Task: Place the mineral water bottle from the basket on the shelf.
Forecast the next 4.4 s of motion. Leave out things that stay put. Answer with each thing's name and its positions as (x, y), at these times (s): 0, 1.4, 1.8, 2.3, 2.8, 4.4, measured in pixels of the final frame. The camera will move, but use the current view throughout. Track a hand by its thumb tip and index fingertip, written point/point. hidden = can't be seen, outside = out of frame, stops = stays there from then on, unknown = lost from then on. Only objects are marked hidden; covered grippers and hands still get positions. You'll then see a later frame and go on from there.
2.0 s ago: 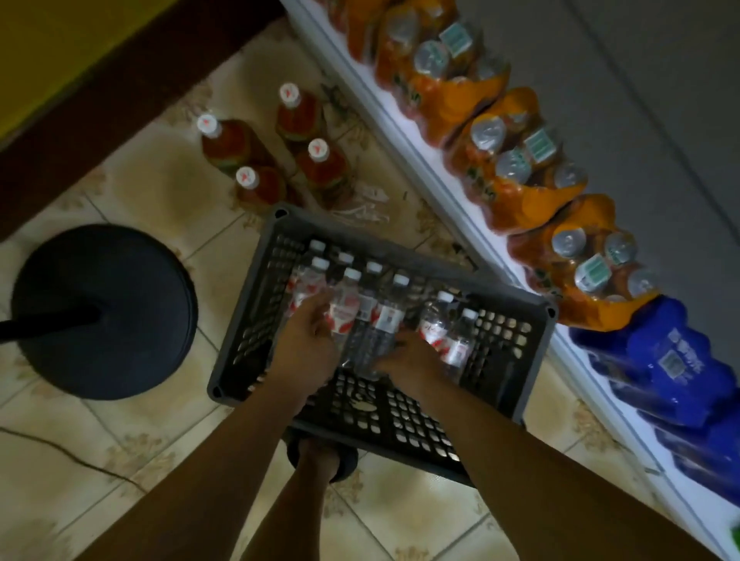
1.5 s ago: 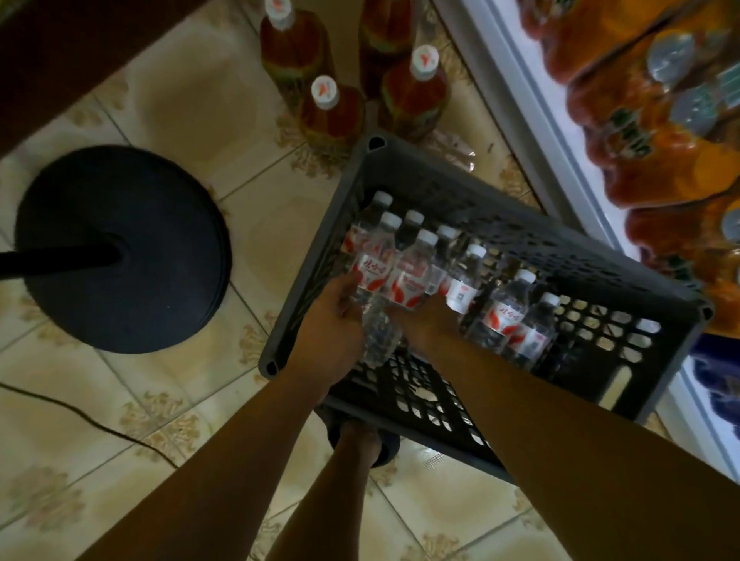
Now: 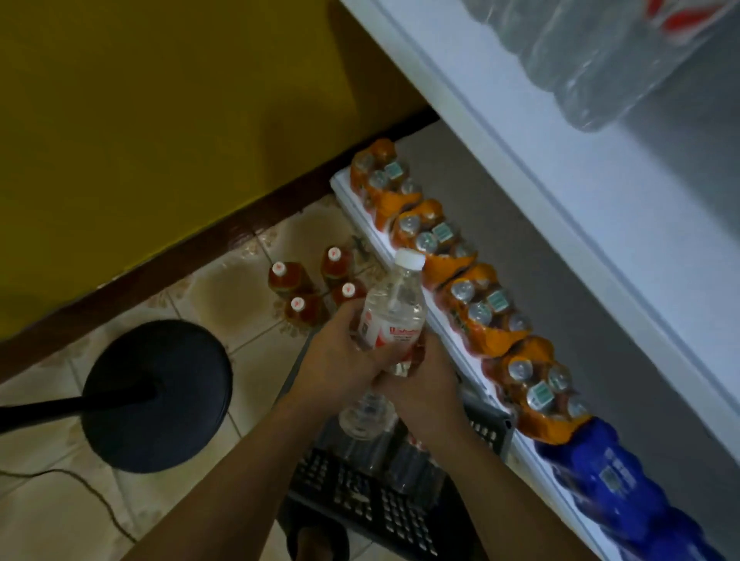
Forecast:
clear water bottle with red and white label: (387, 338) outside outside outside outside outside
left hand: (410, 340)/(388, 303) outside outside (736, 110)/(691, 99) (572, 188)/(569, 158) (297, 389)/(301, 376)
right hand: (352, 367)/(387, 328) (729, 105)/outside (708, 64)/outside (699, 61)/outside (614, 160)/(632, 126) (302, 418)/(322, 412)

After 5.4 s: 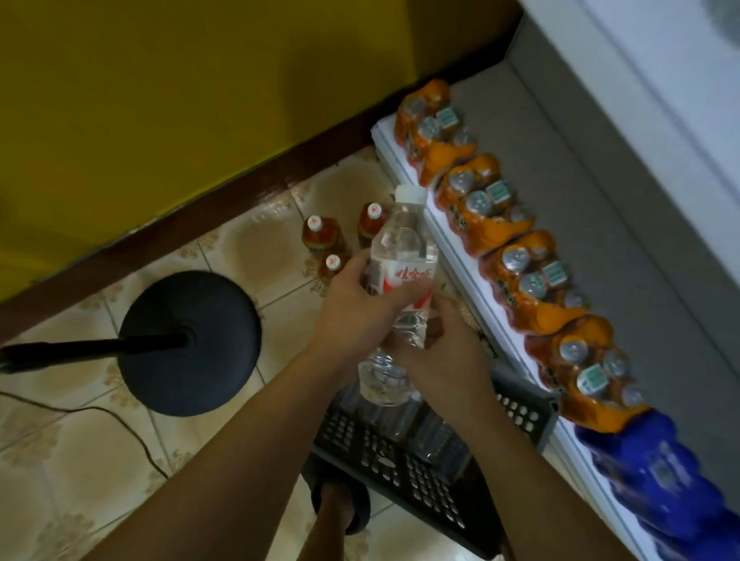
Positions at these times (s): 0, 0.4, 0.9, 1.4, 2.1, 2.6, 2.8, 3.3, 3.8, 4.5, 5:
clear water bottle with red and white label: (398, 295) (609, 181) outside outside outside outside stops
left hand: (429, 282)/(408, 252) (628, 165)/(599, 126) outside outside outside outside (681, 162)/(684, 107) (466, 344)/(465, 324) (461, 415)/(466, 401) (450, 415)/(457, 403) (444, 417)/(454, 419)
right hand: (374, 331)/(403, 297) (511, 275)/(545, 187) outside outside outside outside (724, 176)/outside (468, 399)/(473, 399) (461, 423)/(475, 419) (462, 390)/(480, 386) (464, 401)/(470, 403)

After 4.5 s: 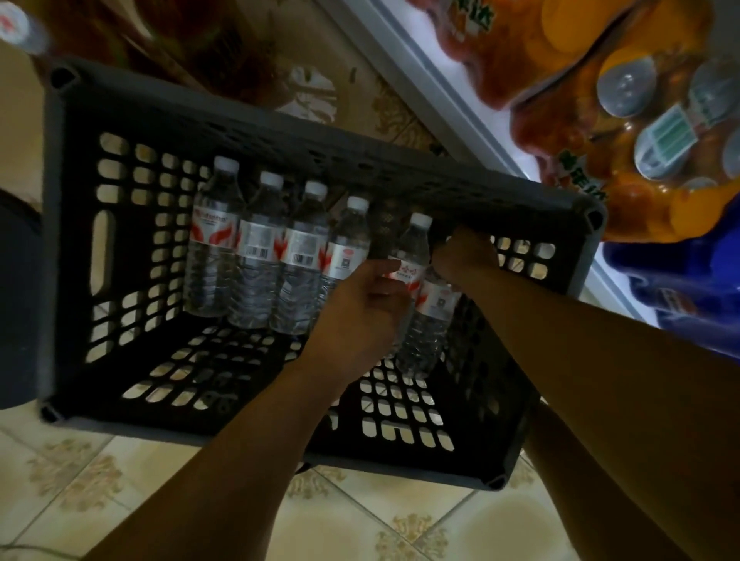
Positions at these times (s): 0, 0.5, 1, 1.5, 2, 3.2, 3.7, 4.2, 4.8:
left hand: (395, 296)/(403, 271) (379, 305)/(397, 303) (406, 172)/outside unknown
right hand: (419, 246)/(446, 232) (421, 263)/(433, 262) unknown

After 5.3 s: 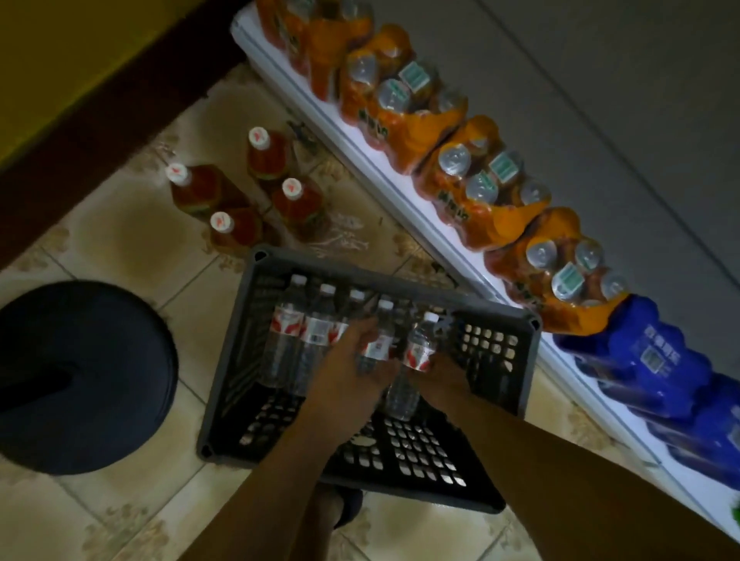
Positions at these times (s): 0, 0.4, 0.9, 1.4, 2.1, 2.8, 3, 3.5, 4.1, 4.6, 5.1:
clear water bottle with red and white label: (414, 364) (415, 362) (421, 366) (432, 331) hidden hidden hidden hidden hidden hidden hidden
left hand: (398, 357)/(382, 317) (403, 358)/(392, 334) (419, 365)/(407, 337) (489, 326)/(418, 254) unknown
right hand: (395, 366)/(419, 364) (393, 360)/(439, 351) (406, 369)/(436, 355) (399, 346)/(441, 295) unknown

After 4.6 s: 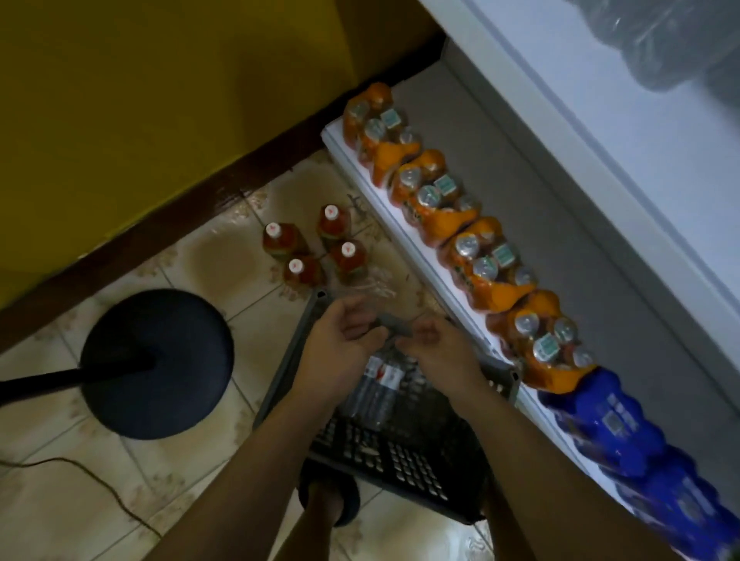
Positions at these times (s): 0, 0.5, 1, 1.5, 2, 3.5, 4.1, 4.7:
clear water bottle with red and white label: (385, 387) (385, 387) (385, 387) (387, 378) (401, 395) outside outside outside
left hand: (387, 323)/(372, 295) (373, 372)/(370, 357) (384, 378)/(376, 362) (375, 383)/(370, 371) (393, 388)/(385, 376) outside outside (561, 175)/(528, 126)
right hand: (392, 338)/(409, 337) (382, 378)/(392, 378) (373, 390)/(384, 384) (365, 386)/(390, 378) (386, 407)/(407, 379) outside outside (691, 162)/outside

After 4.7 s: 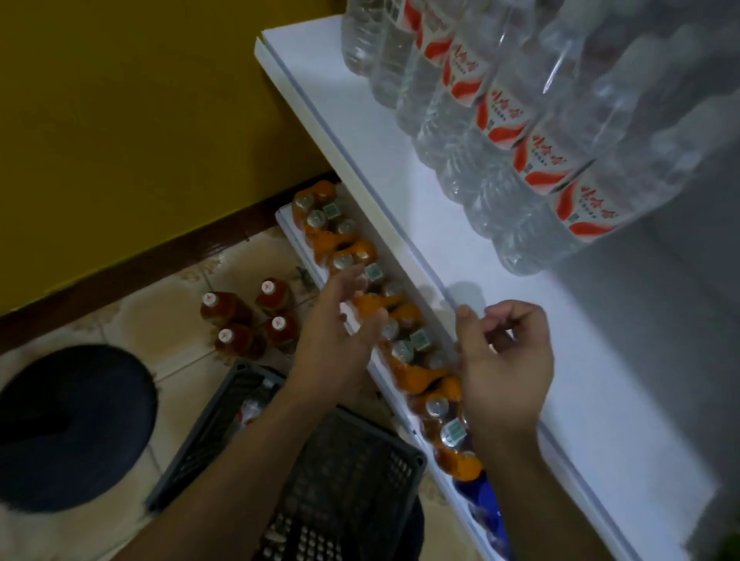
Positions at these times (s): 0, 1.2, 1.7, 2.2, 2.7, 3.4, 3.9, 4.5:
clear water bottle with red and white label: hidden (294, 438) (290, 451) (239, 448) (246, 386) (589, 308) (727, 322) outside
left hand: (384, 306)/(366, 264) (261, 434)/(255, 419) (271, 452)/(265, 419) (246, 461)/(239, 418) (265, 414)/(252, 346) (590, 372)/(579, 269) (689, 380)/(694, 285) (695, 311)/(650, 220)
right hand: (463, 310)/(485, 321) (271, 438)/(301, 434) (275, 457)/(294, 432) (235, 461)/(239, 423) (248, 375)/(257, 344) (526, 311)/(587, 262) (639, 338)/(671, 307) (684, 267)/(736, 226)

